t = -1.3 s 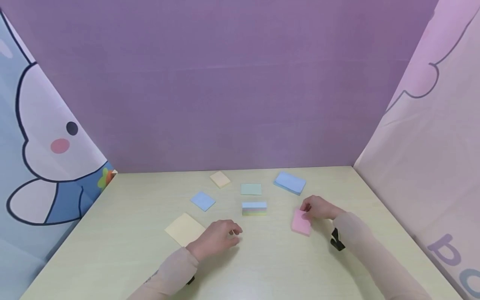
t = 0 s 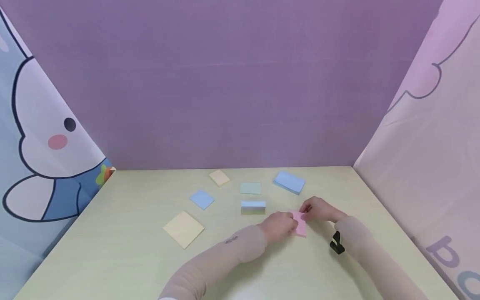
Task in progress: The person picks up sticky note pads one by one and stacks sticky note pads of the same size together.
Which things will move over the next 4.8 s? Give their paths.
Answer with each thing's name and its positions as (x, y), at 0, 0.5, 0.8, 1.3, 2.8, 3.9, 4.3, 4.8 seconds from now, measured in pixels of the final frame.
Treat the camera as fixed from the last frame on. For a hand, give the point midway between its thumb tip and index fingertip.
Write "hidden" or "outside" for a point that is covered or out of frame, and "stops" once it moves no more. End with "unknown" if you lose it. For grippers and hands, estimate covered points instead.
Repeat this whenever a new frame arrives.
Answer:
pink sticky note pad: (298, 223) (297, 224) (295, 225) (293, 225) (288, 228) (267, 226) stops
left hand: (291, 230) (296, 236) (293, 235) (282, 223) (276, 233) (255, 234) stops
right hand: (300, 216) (288, 214) (287, 214) (299, 226) (294, 231) (272, 230) stops

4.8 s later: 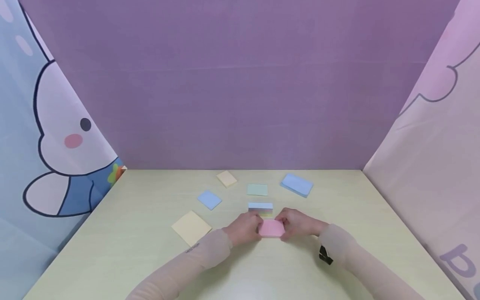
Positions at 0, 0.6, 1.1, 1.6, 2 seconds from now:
left hand: (259, 234) (259, 234) (257, 233) (239, 218) (242, 186)

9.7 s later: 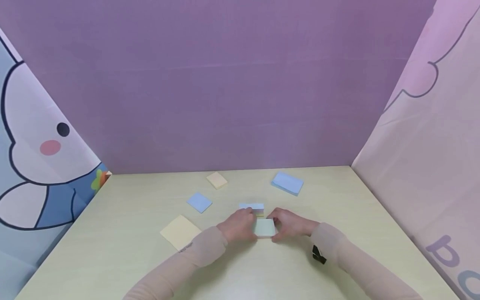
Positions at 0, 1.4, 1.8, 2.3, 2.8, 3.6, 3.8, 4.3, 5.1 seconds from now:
left hand: (253, 233) (251, 233) (251, 233) (251, 233) (251, 233) (250, 233) (244, 232) (206, 205) (198, 205)

